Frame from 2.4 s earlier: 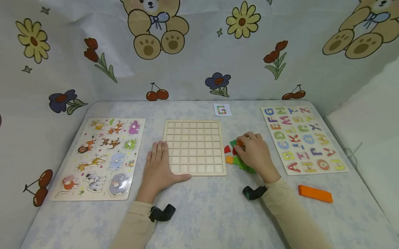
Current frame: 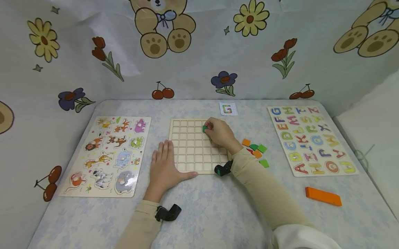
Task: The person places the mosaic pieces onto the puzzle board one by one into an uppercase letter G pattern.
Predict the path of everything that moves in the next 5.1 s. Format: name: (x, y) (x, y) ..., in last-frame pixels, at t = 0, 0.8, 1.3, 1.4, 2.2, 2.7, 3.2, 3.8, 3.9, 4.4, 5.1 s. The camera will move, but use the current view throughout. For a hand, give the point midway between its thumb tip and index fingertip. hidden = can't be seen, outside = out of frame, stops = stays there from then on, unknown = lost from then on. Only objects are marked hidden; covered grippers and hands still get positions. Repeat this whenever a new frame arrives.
orange square tile: (246, 142) (246, 142) (246, 142) (246, 142) (203, 129) (198, 129) stops
light green square tile: (262, 149) (262, 149) (262, 149) (262, 149) (262, 149) (262, 149) (262, 149) (262, 149) (261, 147) (262, 146) (205, 129)
right hand: (207, 129) (244, 137) (248, 143) (248, 143) (206, 129) (199, 129) (219, 133) (264, 147) (265, 148) (265, 147) (209, 129)

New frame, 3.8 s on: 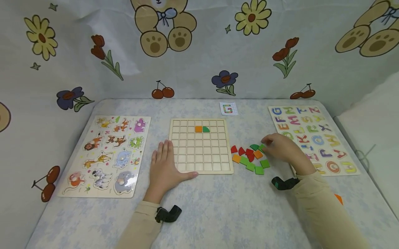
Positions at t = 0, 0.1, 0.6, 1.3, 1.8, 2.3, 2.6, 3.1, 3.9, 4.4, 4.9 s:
light green square tile: (262, 147) (262, 147) (263, 146) (206, 129) (191, 128) stops
dark green quarter-circle tile: (254, 147) (254, 147) (254, 147) (254, 147) (254, 147) (254, 147) (254, 147) (252, 143) (248, 138) (211, 128) (184, 129)
right hand: (265, 147) (266, 148) (266, 147) (209, 129) (193, 128) (195, 132) (216, 134) (253, 144) (251, 140) (213, 129) (187, 129)

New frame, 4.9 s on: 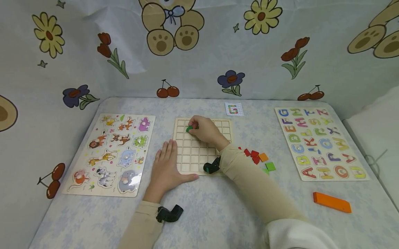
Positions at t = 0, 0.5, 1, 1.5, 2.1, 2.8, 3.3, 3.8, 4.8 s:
light green square tile: (271, 167) (271, 167) (271, 167) (271, 167) (271, 167) (265, 152) (226, 140) (196, 136) (188, 136)
right hand: (192, 129) (190, 131) (214, 137) (260, 154) (274, 169) (268, 154) (229, 140) (199, 136) (199, 143)

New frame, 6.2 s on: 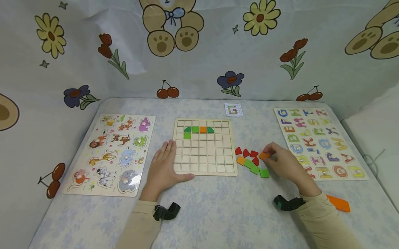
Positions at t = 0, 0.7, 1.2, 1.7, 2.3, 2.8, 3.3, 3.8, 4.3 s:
orange square tile: (264, 156) (210, 141) (187, 142) stops
light green square tile: (249, 164) (249, 164) (249, 164) (249, 164) (249, 164) (249, 163) (236, 152) (190, 149) (186, 149)
right hand: (266, 157) (212, 142) (189, 142) (191, 148) (241, 161) (250, 165) (237, 153) (192, 150) (188, 151)

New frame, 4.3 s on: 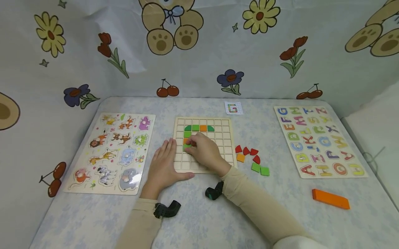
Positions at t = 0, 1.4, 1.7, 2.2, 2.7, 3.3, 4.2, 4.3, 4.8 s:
red quarter-circle tile: (238, 149) hidden (242, 147) (235, 144) (195, 151) (186, 154) stops
right hand: (188, 149) (242, 149) (243, 150) (236, 145) (196, 153) (187, 157) (206, 159) (216, 159) (255, 168)

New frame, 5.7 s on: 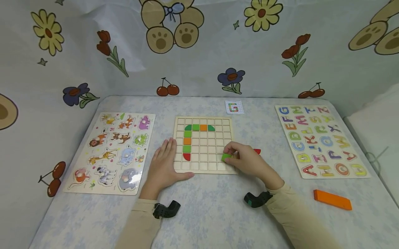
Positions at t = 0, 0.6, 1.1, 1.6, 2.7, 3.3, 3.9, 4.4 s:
light green square tile: (226, 157) (195, 153) (195, 157) stops
orange square tile: (243, 159) (243, 159) (243, 159) (243, 159) (232, 152) (204, 155) stops
right hand: (227, 159) (196, 155) (195, 158) (208, 159) (231, 155) (204, 158) (211, 162) (255, 151)

